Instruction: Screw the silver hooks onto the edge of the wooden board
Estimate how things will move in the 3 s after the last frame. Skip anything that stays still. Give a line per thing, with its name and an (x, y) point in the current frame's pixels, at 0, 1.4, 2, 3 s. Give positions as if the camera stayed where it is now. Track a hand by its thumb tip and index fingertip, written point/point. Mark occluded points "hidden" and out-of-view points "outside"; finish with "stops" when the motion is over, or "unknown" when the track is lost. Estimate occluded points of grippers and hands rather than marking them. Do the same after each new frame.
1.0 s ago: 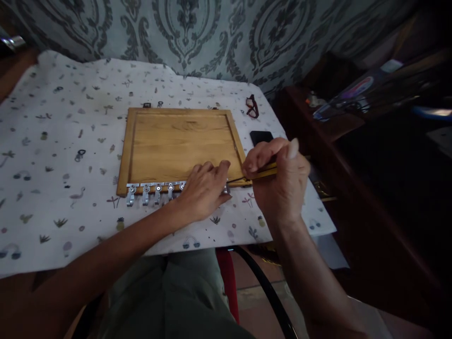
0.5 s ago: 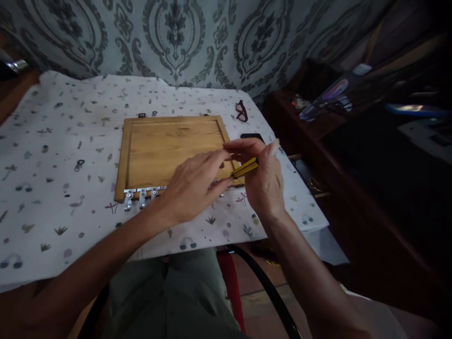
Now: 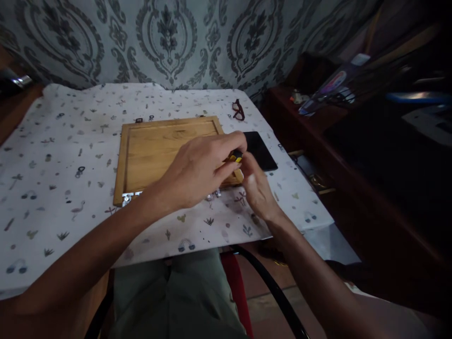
yellow and black screwdriver: (235, 160) (238, 156) hidden (235, 145)
left hand: (229, 161)/(243, 161) (235, 156)/(244, 155) (280, 120)/(251, 159) (238, 143)/(251, 131)
right hand: (243, 174)/(223, 148) (215, 196)/(215, 178) (215, 196)/(215, 181) (216, 199)/(217, 169)

